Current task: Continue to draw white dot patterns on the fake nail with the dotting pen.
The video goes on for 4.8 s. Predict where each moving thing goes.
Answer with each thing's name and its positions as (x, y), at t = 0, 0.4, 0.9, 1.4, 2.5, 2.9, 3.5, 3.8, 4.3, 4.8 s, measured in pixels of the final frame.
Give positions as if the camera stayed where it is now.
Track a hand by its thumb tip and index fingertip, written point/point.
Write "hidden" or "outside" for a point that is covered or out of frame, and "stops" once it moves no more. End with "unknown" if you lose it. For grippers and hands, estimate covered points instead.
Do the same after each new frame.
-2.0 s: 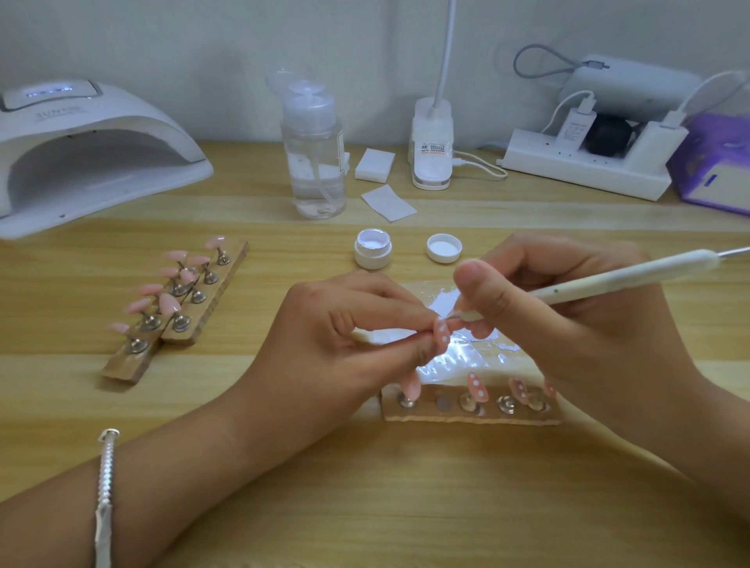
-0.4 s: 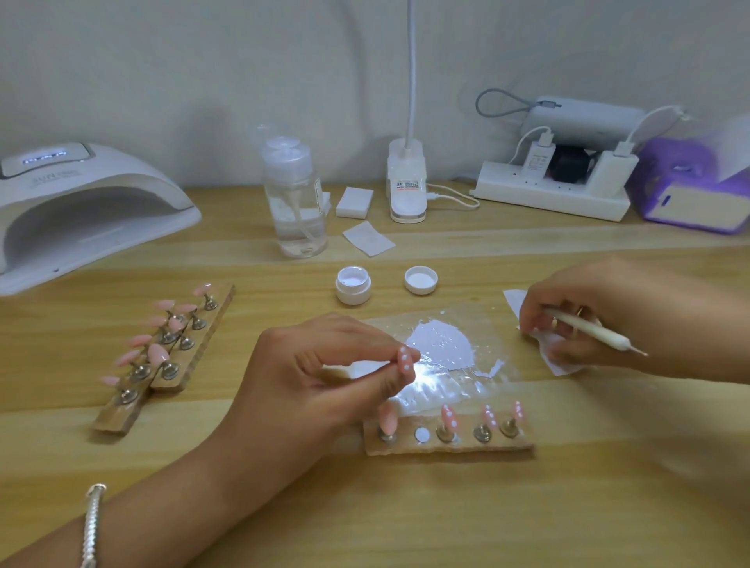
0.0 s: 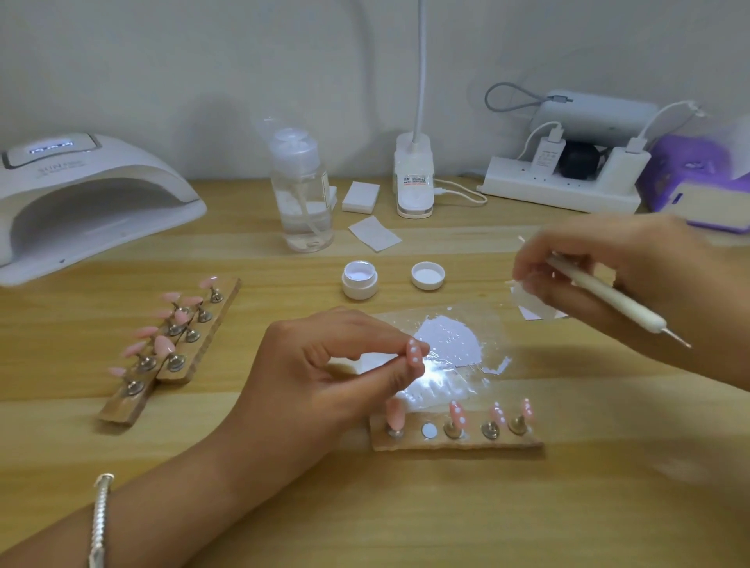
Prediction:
white dotting pen: (605, 292) (562, 327) (566, 326) (544, 350) hidden hidden (527, 398) (525, 398) (528, 408) (535, 398)
pink fake nail on a metal stand: (415, 355) (428, 371) (418, 356) (410, 348) (422, 344) stops
small white wipe: (533, 299) (456, 345) (441, 340) (433, 343) hidden hidden (425, 333) (427, 332) (419, 351) (420, 354)
left hand: (424, 364)/(427, 369) (431, 370)/(439, 354) (423, 356)/(433, 336) (422, 345)/(426, 335) (424, 345)/(440, 332) unknown
right hand: (533, 307)/(529, 307) (442, 332)/(464, 324) (448, 335)/(445, 316) (440, 329)/(421, 316) unknown

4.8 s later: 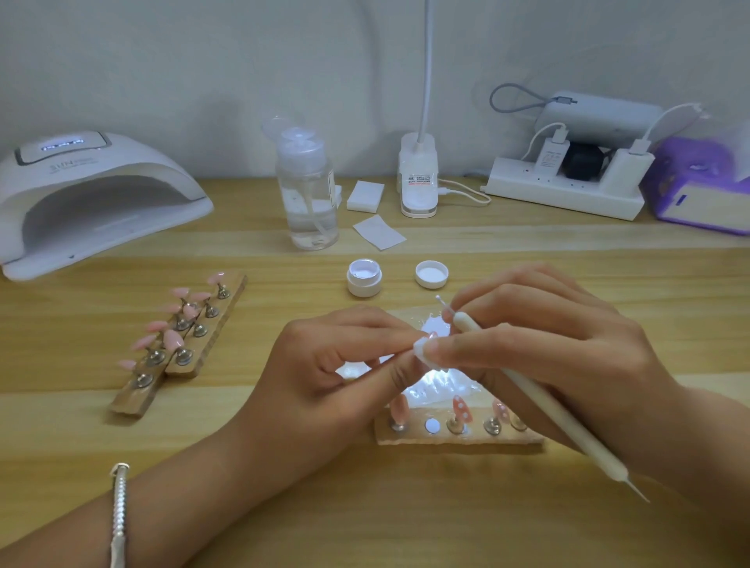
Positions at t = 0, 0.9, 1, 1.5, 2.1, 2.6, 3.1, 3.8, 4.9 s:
white dotting pen: (537, 394) (552, 355) (547, 385) (540, 403) (540, 402) (541, 399) (580, 287) (553, 283) (566, 270)
pink fake nail on a metal stand: (428, 341) (430, 344) (426, 345) hidden hidden (419, 338) (412, 321) (400, 311) (417, 331)
small white wipe: (424, 350) (447, 315) (438, 337) (430, 349) (434, 346) (439, 340) (531, 271) hidden hidden
left hand: (427, 349)/(447, 352) (434, 345)/(442, 351) (433, 345)/(445, 351) (426, 348)/(440, 353) (424, 339)/(437, 373) (412, 338)/(432, 376) (410, 323)/(427, 347) (411, 320)/(415, 312) (428, 339)/(430, 342)
right hand: (451, 342)/(429, 331) (473, 299)/(464, 295) (464, 322)/(448, 313) (471, 323)/(443, 317) (473, 324)/(447, 317) (486, 315)/(457, 322) (547, 250)/(544, 259) (509, 259)/(490, 316) (507, 247)/(478, 280)

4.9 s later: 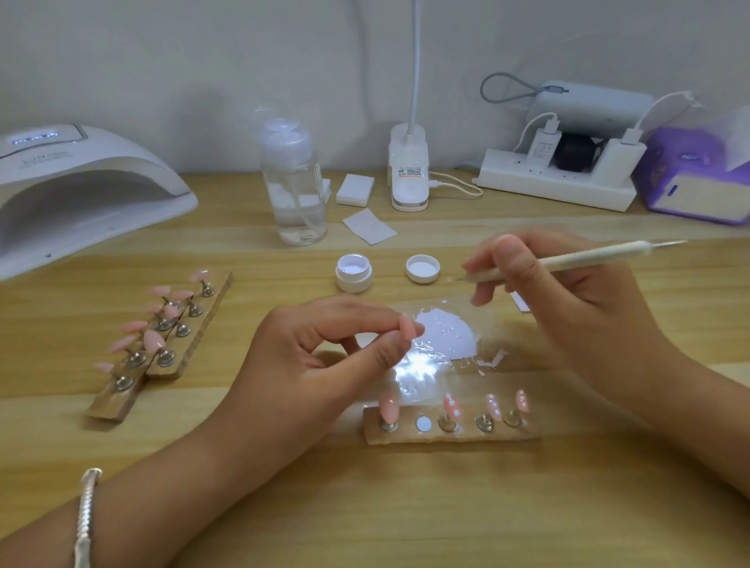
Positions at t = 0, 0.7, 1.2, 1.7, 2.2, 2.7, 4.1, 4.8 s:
white dotting pen: (559, 261) (565, 307) (564, 308) (567, 306) (568, 303) (594, 235) (393, 171) (399, 226)
pink fake nail on a metal stand: (407, 327) (420, 335) (420, 336) (420, 335) (418, 335) (416, 331) (342, 293) (375, 337)
left hand: (418, 336)/(420, 338) (412, 350)/(426, 343) (414, 347)/(432, 343) (416, 347)/(434, 342) (417, 346)/(435, 342) (407, 343)/(423, 342) (340, 299)/(353, 298) (389, 348)/(390, 325)
right hand: (498, 238)/(469, 273) (450, 270)/(448, 322) (451, 273)/(452, 327) (444, 273)/(449, 329) (446, 274)/(451, 327) (499, 200)/(511, 259) (353, 137)/(364, 200) (359, 269)/(368, 241)

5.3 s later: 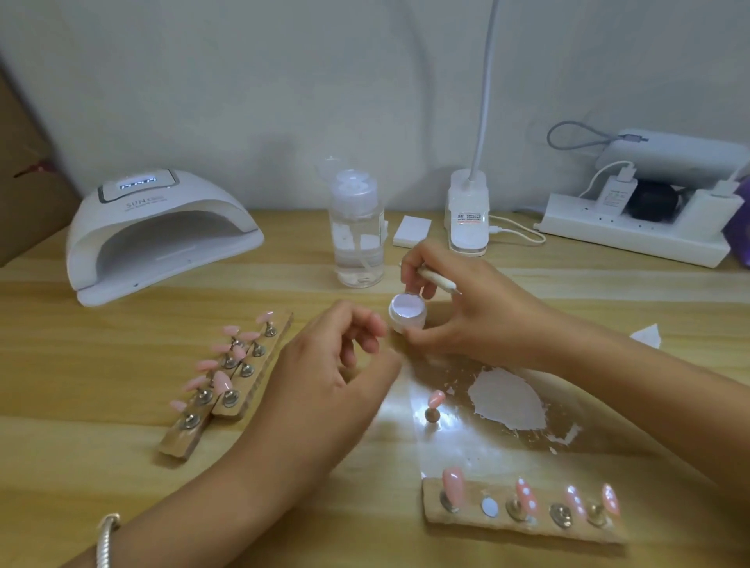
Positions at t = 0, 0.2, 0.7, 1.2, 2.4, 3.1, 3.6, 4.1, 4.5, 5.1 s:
white dotting pen: (431, 276) (486, 253) (568, 282) (716, 384) (622, 405) (614, 404) (616, 406) (608, 397) (606, 399) (622, 413)
small white gel jar: (407, 313) (420, 287) (479, 301) (489, 326) (492, 352) (499, 357) (500, 360) (494, 351) (497, 355) (494, 362)
left hand: (393, 357)/(393, 342) (404, 308)/(424, 279) (475, 312)/(497, 277) (488, 336)/(511, 301) (476, 364)/(506, 328) (480, 372)/(518, 337) (480, 377)/(518, 342) (480, 369)/(507, 328) (481, 371)/(511, 332) (471, 377)/(509, 342)
right hand: (405, 334)/(407, 288) (421, 311)/(435, 255) (482, 339)/(510, 256) (665, 366)/(627, 355) (600, 396)/(574, 386) (585, 399)/(568, 390) (590, 398)/(572, 394) (589, 390)/(565, 379) (584, 396)/(568, 390) (594, 410)/(582, 405)

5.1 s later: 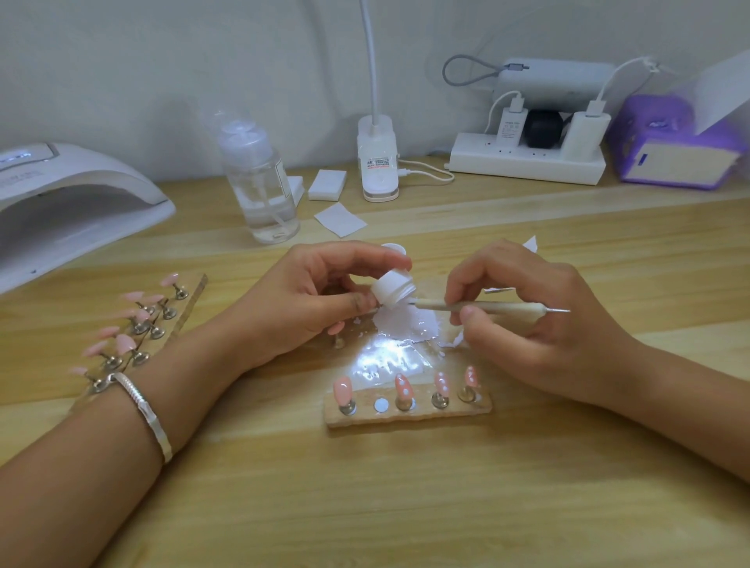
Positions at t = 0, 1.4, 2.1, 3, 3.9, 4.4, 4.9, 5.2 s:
small white gel jar: (393, 288) (395, 285) (394, 287) (394, 282) (396, 285) (392, 273) (386, 259) (378, 253)
left hand: (373, 305)/(402, 268) (377, 301)/(401, 263) (379, 303)/(402, 264) (379, 299)/(403, 259) (376, 300)/(403, 260) (374, 286)/(399, 248) (369, 270)/(387, 242) (363, 260)/(379, 242)

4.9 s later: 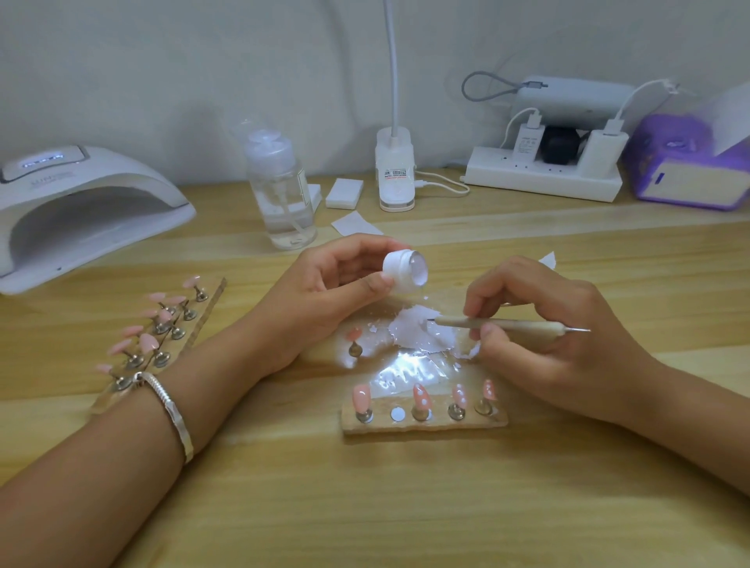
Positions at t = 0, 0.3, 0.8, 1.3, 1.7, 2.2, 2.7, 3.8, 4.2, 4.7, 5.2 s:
white dotting pen: (502, 324) (504, 319) (498, 328) (502, 323) (504, 322) (504, 322) (509, 314) (495, 212) (499, 225) (495, 227) (491, 230)
pink fake nail on a metal stand: (354, 336) (354, 336) (354, 336) (354, 336) (354, 336) (354, 336) (353, 337) (398, 315) (404, 313) stops
small white gel jar: (405, 269) (398, 263) (388, 257) (345, 254) (357, 281) (353, 275) stops
left hand: (388, 280)/(406, 253) (383, 269)/(399, 252) (375, 259)/(391, 242) (355, 260)/(351, 238) (347, 292)/(349, 264) (317, 283)/(339, 275) (363, 365)/(378, 326) (401, 328)/(396, 323) (404, 325)/(405, 315) stops
right hand: (484, 327)/(473, 320) (489, 321)/(477, 317) (484, 330)/(470, 327) (483, 325)/(474, 321) (488, 323)/(474, 318) (490, 327)/(475, 321) (491, 312)/(463, 290) (400, 192)/(430, 262) (393, 226)/(426, 278) (388, 232)/(417, 283) (382, 235)/(412, 282)

